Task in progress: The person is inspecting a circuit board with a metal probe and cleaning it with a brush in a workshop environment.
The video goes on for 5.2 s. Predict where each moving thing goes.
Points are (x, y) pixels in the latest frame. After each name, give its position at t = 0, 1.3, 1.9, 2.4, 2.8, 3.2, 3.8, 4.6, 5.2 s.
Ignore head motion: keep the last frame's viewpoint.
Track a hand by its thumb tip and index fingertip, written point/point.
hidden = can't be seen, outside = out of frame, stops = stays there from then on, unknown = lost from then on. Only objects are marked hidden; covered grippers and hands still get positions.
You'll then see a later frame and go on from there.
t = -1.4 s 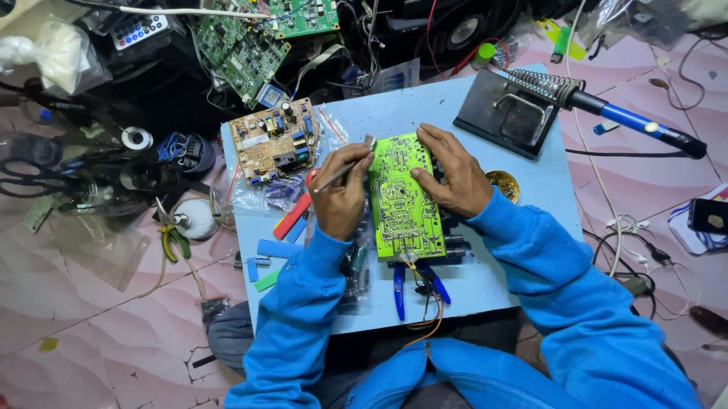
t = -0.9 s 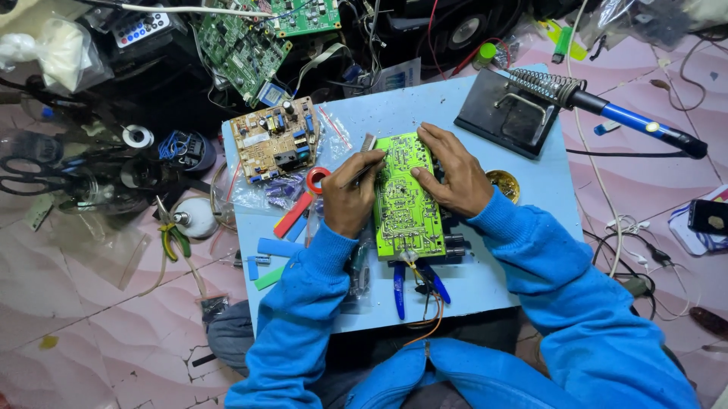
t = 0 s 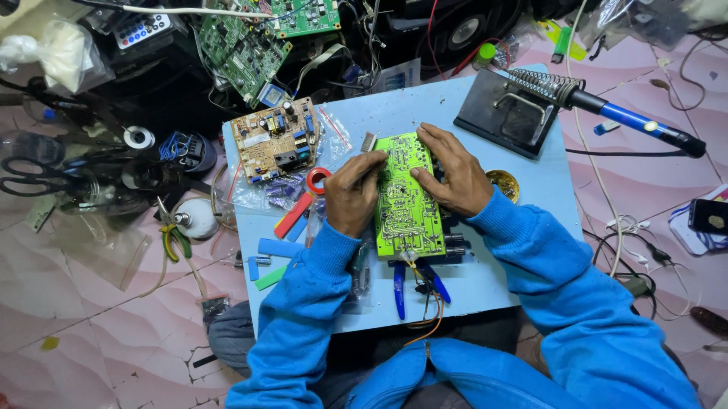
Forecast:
flat metal probe: (350, 174) (349, 171) (349, 171) (350, 170) (347, 170) (346, 170) (343, 167) (335, 159) (338, 160)
left hand: (378, 163)/(386, 157) (375, 156)/(379, 154) (375, 158)/(379, 157) (375, 156)/(379, 156) (373, 157)/(377, 155) (373, 157)/(377, 155) (371, 156)/(374, 156) (357, 158)/(361, 159) (362, 160)/(365, 160)

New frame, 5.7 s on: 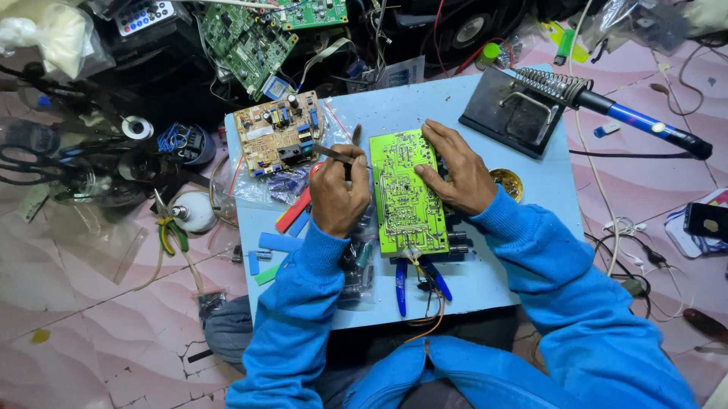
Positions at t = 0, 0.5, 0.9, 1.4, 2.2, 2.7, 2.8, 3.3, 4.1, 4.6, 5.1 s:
flat metal probe: (341, 157) (351, 158) (352, 157) (352, 156) (357, 158) (359, 159) (361, 161) (365, 161) (364, 164) (367, 161) (361, 165)
left hand: (360, 155)/(362, 154) (376, 167)/(379, 166) (375, 168)/(378, 167) (374, 169)/(377, 169) (382, 167)/(385, 168) (386, 169)/(390, 169) (387, 171)/(391, 170) (384, 168)/(389, 168) (389, 172)/(393, 170) stops

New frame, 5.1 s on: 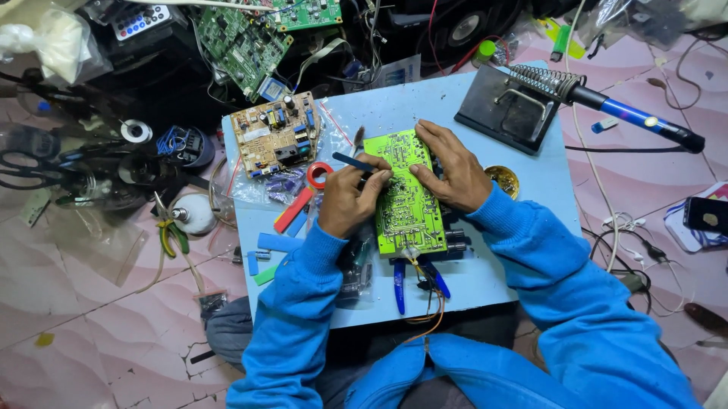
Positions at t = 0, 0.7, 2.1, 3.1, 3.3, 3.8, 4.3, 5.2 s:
flat metal probe: (359, 165) (358, 163) (344, 152) (349, 156) (368, 160) (346, 160) (387, 180) (373, 160)
pink and white toothbrush: (359, 139) (359, 139) (359, 139) (359, 139) (352, 199) (340, 204) (363, 198) (348, 180)
left hand: (387, 171)/(390, 171) (382, 169)/(385, 169) (333, 165)/(336, 158) (346, 168)/(338, 167) (366, 178)/(367, 165) (347, 181)/(357, 187) (384, 196)/(381, 187) (372, 167)/(365, 168)
right hand: (415, 164)/(416, 127) (415, 165)/(416, 128) (418, 161)/(420, 125) (417, 161)/(422, 125) (418, 159)/(422, 125) (417, 158)/(420, 124) (436, 148)/(420, 123) (433, 150)/(423, 131)

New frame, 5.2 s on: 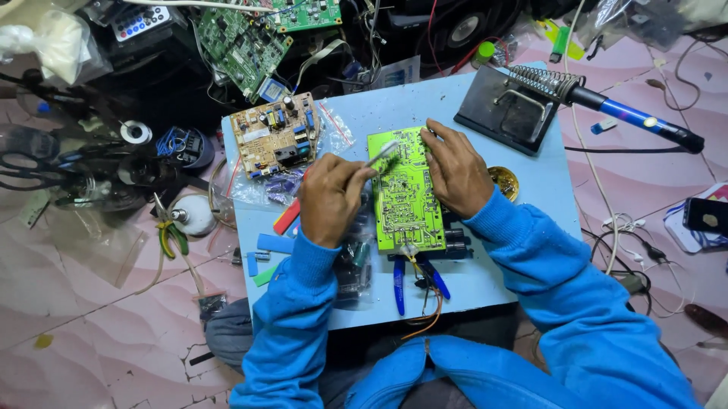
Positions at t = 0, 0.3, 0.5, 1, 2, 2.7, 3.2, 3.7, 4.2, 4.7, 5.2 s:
bright green circuit board: (406, 191) (407, 191) (407, 191) (407, 191) (406, 191) (406, 172) stops
flat metal probe: (372, 161) (370, 161) (360, 158) (391, 189) (365, 164) (367, 150) (368, 150) (374, 186) (360, 189) (407, 212) (395, 211)
pink and white toothbrush: (348, 182) (347, 181) (336, 184) (359, 200) (342, 189) (361, 177) (361, 177) (340, 205) (321, 208) (368, 222) (355, 222)
left hand: (371, 168)/(365, 169) (370, 168)/(361, 169) (361, 163)/(351, 165) (382, 198)/(376, 195) (361, 180)/(360, 184) (366, 167)/(370, 178) (367, 167)/(372, 177) (361, 194)/(359, 196) (347, 197)/(344, 196) (393, 217)/(390, 214) (386, 214)/(383, 216)

